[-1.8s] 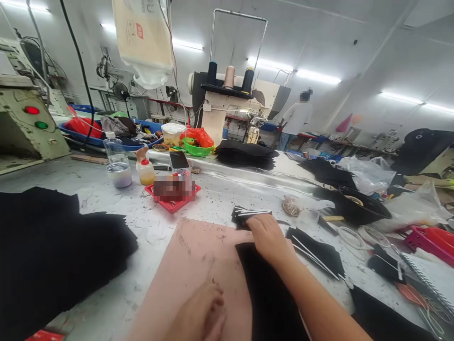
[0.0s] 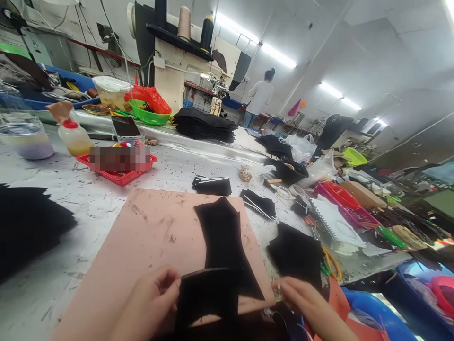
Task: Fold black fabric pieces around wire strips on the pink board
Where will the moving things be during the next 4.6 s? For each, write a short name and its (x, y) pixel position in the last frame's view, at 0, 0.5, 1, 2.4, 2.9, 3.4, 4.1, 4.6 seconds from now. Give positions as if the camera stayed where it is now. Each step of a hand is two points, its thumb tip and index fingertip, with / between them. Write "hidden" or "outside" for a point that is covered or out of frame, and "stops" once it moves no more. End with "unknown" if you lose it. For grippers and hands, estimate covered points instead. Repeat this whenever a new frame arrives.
shaped black fabric panel: (224, 239) (228, 244) (240, 241) (203, 242) (204, 239) (205, 235) (202, 234) (202, 230)
small rectangular black fabric piece: (208, 296) (210, 300) (212, 303) (219, 311) (220, 307) (218, 302) (221, 296) (203, 285)
right hand: (278, 278)/(274, 288) (241, 270)/(237, 257) (252, 251)/(249, 250) (204, 254)/(200, 243) (209, 251)/(205, 235) (218, 256)/(211, 234) (226, 250)/(220, 229) (226, 251)/(219, 232)

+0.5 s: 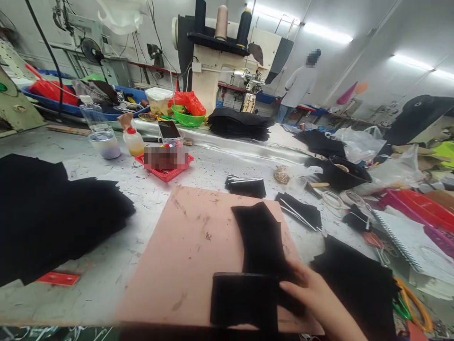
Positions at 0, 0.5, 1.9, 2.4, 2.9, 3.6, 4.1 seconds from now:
shaped black fabric panel: (263, 246) (278, 246) (238, 240) (238, 237) (239, 233) (236, 231) (235, 227)
small rectangular black fabric piece: (245, 299) (247, 303) (253, 312) (254, 308) (252, 303) (255, 297) (236, 281)
right hand: (280, 278)/(274, 262) (294, 260)/(289, 258) (240, 253)/(236, 241) (244, 250)/(239, 233) (254, 258)/(246, 234) (262, 253)/(255, 230) (262, 254)/(254, 233)

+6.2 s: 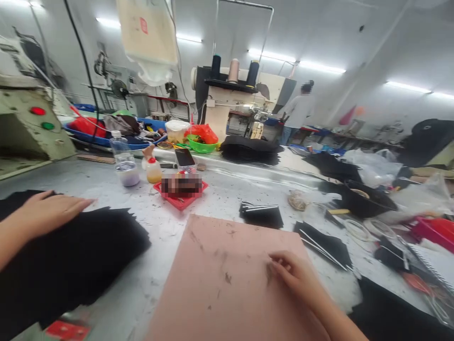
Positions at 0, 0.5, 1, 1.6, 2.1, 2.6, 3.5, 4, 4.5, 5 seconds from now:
small notched black fabric piece: hidden hidden (316, 238) (276, 302) (282, 307) (284, 312) (287, 308) (279, 300) (272, 293) (266, 287)
right hand: (276, 261)/(269, 259) (298, 222)/(294, 220) (325, 238)/(317, 238) (293, 332)/(275, 316) outside outside (317, 337)/outside outside (430, 323)/(413, 316) (280, 333)/(281, 340)

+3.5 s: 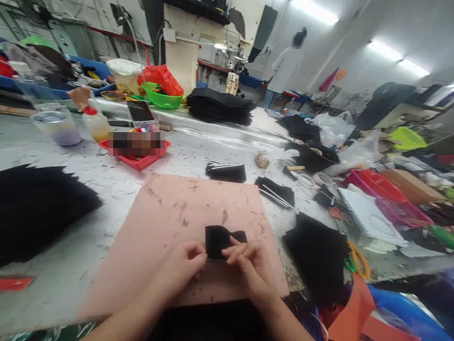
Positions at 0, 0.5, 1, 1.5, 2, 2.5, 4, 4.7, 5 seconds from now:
small notched black fabric piece: (225, 242) (220, 238) (216, 234) (213, 231) (213, 231) (213, 231) (213, 225) (212, 222) (214, 230)
shaped black fabric panel: hidden hidden (312, 249) (232, 292) (225, 285) (222, 284) (229, 264) (224, 260) (229, 265)
right hand: (237, 254)/(239, 259) (301, 281)/(295, 289) (320, 233)/(312, 231) (212, 259)/(213, 263) (207, 251)/(208, 258) (206, 250)/(208, 258) (232, 242)/(234, 228) (233, 239)/(236, 241) (237, 232)/(242, 231)

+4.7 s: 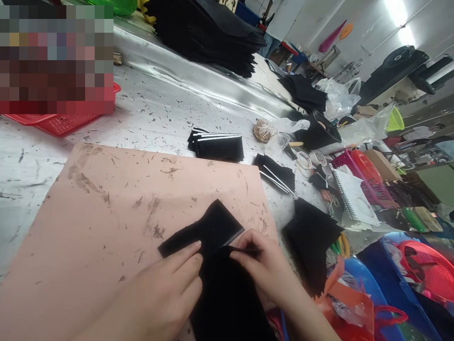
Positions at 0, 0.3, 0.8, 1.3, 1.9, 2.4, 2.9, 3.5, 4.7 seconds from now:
shaped black fabric panel: (227, 298) (230, 293) (229, 285) (229, 290) (230, 289) (220, 253) stops
small rectangular black fabric piece: hidden hidden hidden hidden hidden (214, 149) outside outside outside
left hand: (188, 279)/(202, 284) (206, 324)/(209, 286) (203, 302)/(208, 284) (198, 294)/(206, 284) (201, 316)/(211, 274) (198, 273)/(192, 283) (163, 321)/(165, 318) outside (192, 339)/outside
right hand: (233, 251)/(238, 254) (239, 240)/(244, 236) (247, 227)/(249, 236) (250, 234)/(236, 229) (227, 235)/(218, 225) (202, 147)/(191, 143) (176, 340)/outside outside outside

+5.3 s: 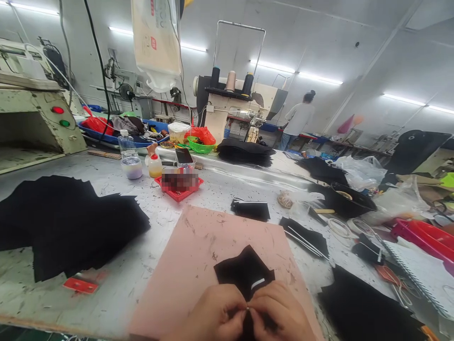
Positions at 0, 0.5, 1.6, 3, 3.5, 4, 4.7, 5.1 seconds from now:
small notched black fabric piece: (241, 264) (241, 264) (241, 264) (241, 264) (230, 230) (218, 193) (205, 227) (206, 226)
shaped black fabric panel: (258, 281) (258, 281) (258, 281) (258, 281) (241, 258) (223, 232) (218, 262) (218, 261)
small rectangular black fabric piece: (252, 320) (252, 325) (242, 332) (244, 305) (237, 301) (223, 317) (227, 322) (227, 321)
left hand: (241, 315)/(246, 327) (245, 317)/(248, 330) (233, 306)/(236, 319) (219, 301)/(219, 298) (222, 303)/(223, 308) (200, 334)/(210, 324) outside/(210, 321) outside/(210, 320)
right hand: (259, 302)/(250, 312) (259, 305)/(252, 314) (250, 296)/(248, 316) unknown

